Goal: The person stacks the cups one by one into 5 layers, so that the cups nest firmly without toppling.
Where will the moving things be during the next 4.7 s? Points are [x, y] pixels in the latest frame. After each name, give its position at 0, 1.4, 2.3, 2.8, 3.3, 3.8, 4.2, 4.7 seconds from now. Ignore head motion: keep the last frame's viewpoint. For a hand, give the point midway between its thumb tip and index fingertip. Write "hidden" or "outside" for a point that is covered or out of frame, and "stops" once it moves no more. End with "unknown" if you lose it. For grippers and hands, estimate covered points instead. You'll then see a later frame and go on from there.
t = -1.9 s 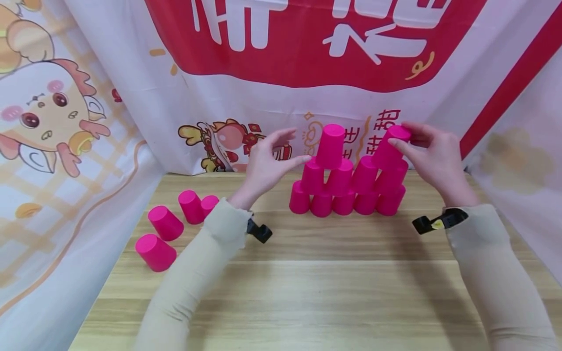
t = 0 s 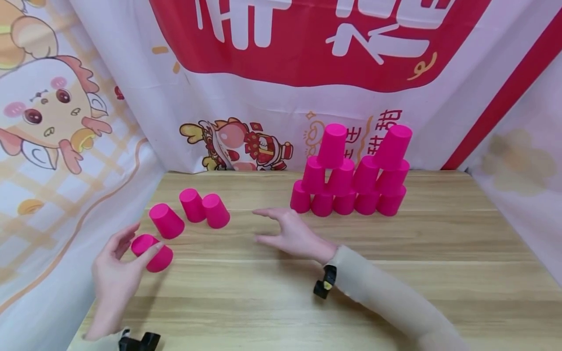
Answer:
pink plastic cup: [216, 212] [215, 212] [239, 207] [273, 197] [346, 172] [392, 108] [369, 132] [362, 144]
pink plastic cup: [153, 253] [164, 248] [166, 248] stops
left hand: [145, 231] [158, 239] [158, 240] [158, 240] [158, 240] [159, 240] [158, 239] [165, 241]
right hand: [249, 224] [204, 201] [227, 206] [268, 194] [346, 163] [399, 95] [370, 117] [359, 131]

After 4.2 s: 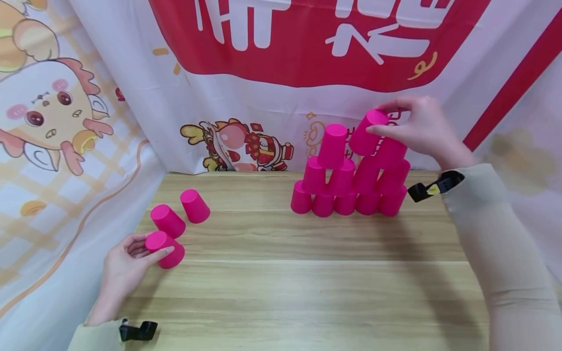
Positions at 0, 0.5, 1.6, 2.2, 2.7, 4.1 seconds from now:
pink plastic cup: [369, 133] [362, 145] stops
pink plastic cup: [165, 250] [169, 251] [252, 169] [319, 106] [351, 100] [355, 108]
left hand: [159, 240] [166, 242] [247, 161] [317, 97] [350, 88] [330, 94]
right hand: [370, 117] [359, 131] [359, 133] [360, 134] [361, 134] [375, 119]

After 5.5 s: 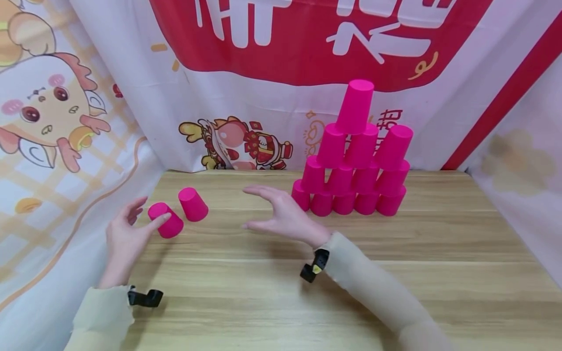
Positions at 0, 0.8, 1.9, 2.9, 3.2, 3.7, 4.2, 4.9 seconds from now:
pink plastic cup: [193, 205] [193, 205] [230, 205] [315, 172] [374, 141] [417, 100] [396, 106] [394, 109]
pink plastic cup: [166, 220] [170, 203] [202, 208] [200, 210] [202, 210] [206, 195] [253, 138] [363, 43]
left hand: [153, 203] [168, 196] [199, 200] [198, 202] [198, 202] [201, 188] [246, 129] [351, 33]
right hand: [239, 207] [210, 201] [224, 198] [318, 165] [373, 130] [421, 82] [395, 88] [392, 92]

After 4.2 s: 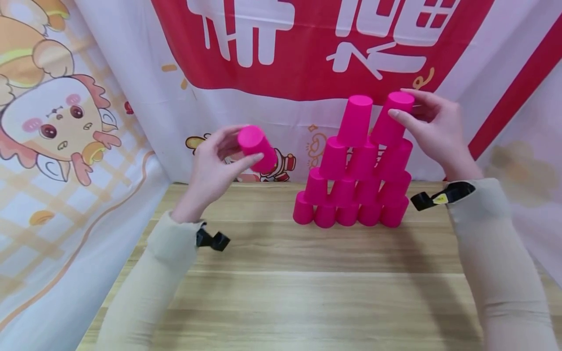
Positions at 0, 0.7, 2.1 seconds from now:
pink plastic cup: [258, 150] [358, 62] [386, 74]
left hand: [251, 142] [348, 53] [379, 67]
right hand: [393, 102] [390, 105] [387, 113]

